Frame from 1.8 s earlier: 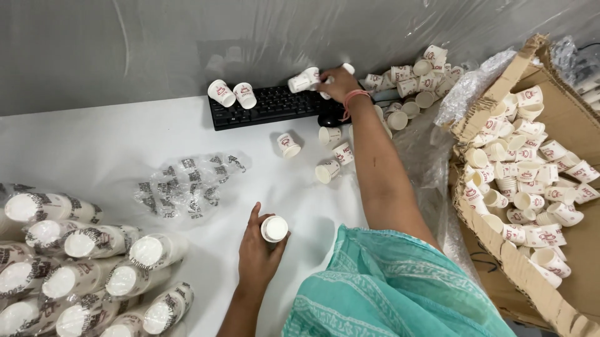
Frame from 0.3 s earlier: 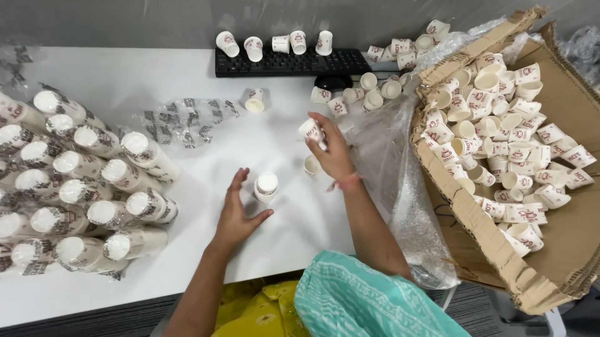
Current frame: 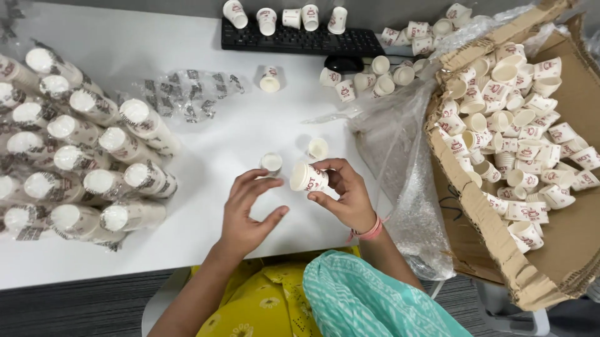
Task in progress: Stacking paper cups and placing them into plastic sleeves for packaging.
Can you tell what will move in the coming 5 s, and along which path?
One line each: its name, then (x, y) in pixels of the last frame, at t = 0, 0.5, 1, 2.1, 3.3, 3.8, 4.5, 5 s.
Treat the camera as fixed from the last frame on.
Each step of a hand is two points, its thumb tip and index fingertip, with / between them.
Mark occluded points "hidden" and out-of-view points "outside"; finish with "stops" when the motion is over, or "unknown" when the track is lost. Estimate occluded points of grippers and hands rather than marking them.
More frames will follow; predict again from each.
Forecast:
tall stack of paper cups: (271, 165) (271, 165) (271, 165) (281, 173) (283, 181) (280, 182) (276, 189) (276, 189)
white paper cup with red print: (308, 178) (227, 186) (263, 205) hidden hidden hidden hidden hidden
white paper cup with red print: (318, 149) (297, 160) (307, 155) (313, 155) hidden hidden hidden hidden
white paper cup with red print: (270, 80) (270, 80) (270, 80) (270, 80) (279, 74) (299, 122) (326, 197) (300, 222)
left hand: (286, 208)/(279, 183) (219, 199)/(222, 197) (253, 214)/(256, 209) (285, 187)/(272, 162) (288, 197)/(277, 168) (287, 197)/(277, 170) (301, 225)/(296, 209) (290, 234)/(288, 231)
right hand: (310, 196)/(315, 164) (301, 172)/(297, 146) (269, 225)/(261, 194) (305, 163)/(311, 147) (271, 106)/(271, 74) (293, 128)/(307, 123) (325, 209)/(330, 173) (298, 240)/(304, 211)

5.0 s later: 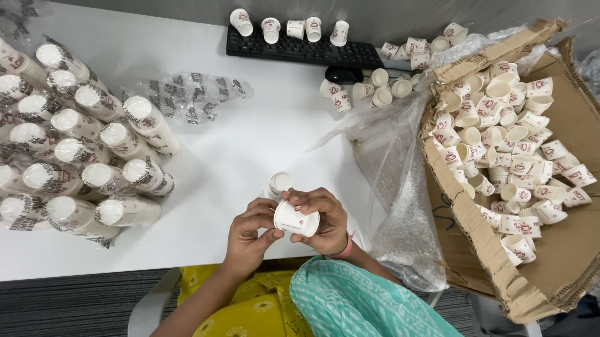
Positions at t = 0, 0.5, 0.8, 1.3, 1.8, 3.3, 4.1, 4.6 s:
tall stack of paper cups: (278, 185) (278, 185) (278, 185) (278, 185) (278, 185) (270, 187) (272, 212) (267, 222)
white paper cup with red print: (296, 219) (279, 226) (280, 231) (244, 211) (244, 205) hidden hidden hidden
white paper cup with red print: hidden hidden hidden hidden hidden (328, 158) (306, 168) (306, 168)
left hand: (285, 234)/(283, 230) (271, 241)/(269, 240) (271, 241)/(269, 243) (238, 222)/(242, 220) (235, 217)/(240, 217) (285, 197)/(271, 174) (281, 216)/(286, 208) (280, 219)/(283, 208)
right hand: (293, 239)/(301, 210) (277, 248)/(281, 221) (279, 252)/(284, 227) (284, 196)/(285, 177) (280, 200)/(267, 182) (319, 164)/(330, 146) (290, 203)/(289, 176) (291, 221)/(293, 196)

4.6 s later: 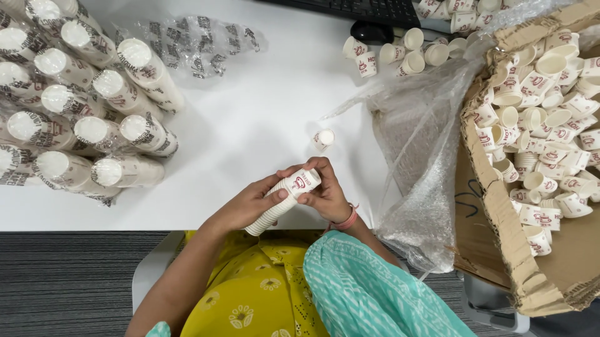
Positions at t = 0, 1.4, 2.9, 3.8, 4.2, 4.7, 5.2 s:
tall stack of paper cups: (280, 201) (249, 177) (254, 179) (266, 189) (279, 201) (282, 205) (270, 198)
white paper cup with red print: (306, 180) (302, 151) (302, 151) (302, 151) (302, 151) (302, 151) hidden
white paper cup with red print: hidden hidden hidden hidden (290, 176) (316, 161) (306, 149)
left hand: (288, 192)/(291, 180) (241, 171)/(255, 168) (253, 170)/(261, 162) (269, 176)/(270, 166) (284, 191)/(285, 180) (285, 190)/(290, 182) (271, 184)/(274, 176)
right hand: (300, 196)/(304, 169) (315, 150)/(318, 129) (296, 153)/(295, 137) (300, 154)/(302, 137) (296, 188)/(299, 160) (322, 162)/(323, 148) (299, 161)/(303, 139)

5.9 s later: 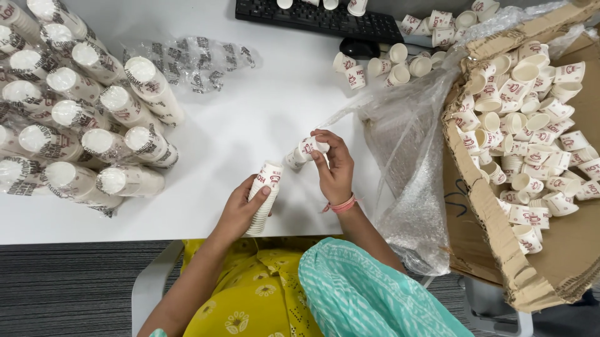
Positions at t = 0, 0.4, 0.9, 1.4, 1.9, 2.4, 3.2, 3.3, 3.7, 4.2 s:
tall stack of paper cups: (263, 198) (263, 197) (268, 200) (272, 201) (261, 194) (274, 209) (268, 199) (269, 201) (270, 202) (259, 189)
white paper cup with red print: (313, 147) (321, 146) (292, 158) hidden hidden hidden hidden hidden hidden hidden
white paper cup with red print: (270, 174) (270, 173) (278, 178) (309, 156) (296, 156) (294, 161) hidden hidden hidden hidden
white paper cup with red print: hidden hidden hidden (284, 180) (268, 170) (285, 191) (294, 162) (292, 160) hidden hidden
white paper cup with red print: hidden hidden hidden hidden hidden hidden (276, 180) (278, 183) (291, 176) (312, 145)
left hand: (269, 188)/(272, 184) (268, 187)/(272, 184) (273, 193)/(278, 187) (279, 196)/(280, 189) (266, 185)/(268, 182) (284, 202)/(285, 191) (279, 195)/(269, 181) (284, 198)/(274, 184) (282, 197)/(281, 182) (263, 179)/(266, 173)
right hand: (312, 151)/(316, 138) (327, 148)/(329, 138) (297, 180)/(295, 157) (311, 161)/(322, 146) (293, 165)/(296, 150) (288, 193)/(288, 170) (298, 176)/(291, 154) (286, 187)/(278, 167) (288, 184)/(283, 163) (303, 155)/(307, 138)

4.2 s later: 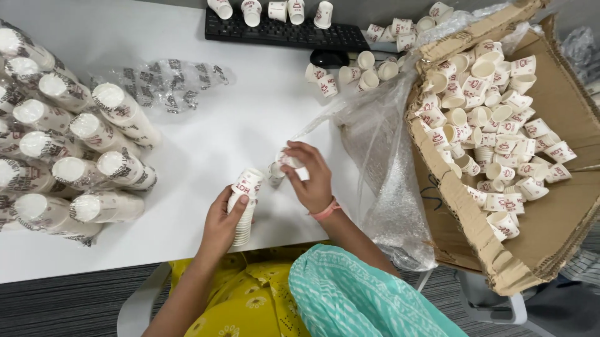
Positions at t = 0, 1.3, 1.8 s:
tall stack of paper cups: (244, 206) (243, 211) (256, 216)
white paper cup with red print: (290, 158) (270, 174) (270, 174)
left hand: (246, 195)/(249, 189) (245, 200)/(244, 187) (266, 212)/(254, 178)
right hand: (282, 168)/(284, 152) (270, 185)/(264, 168) (273, 195)/(270, 176)

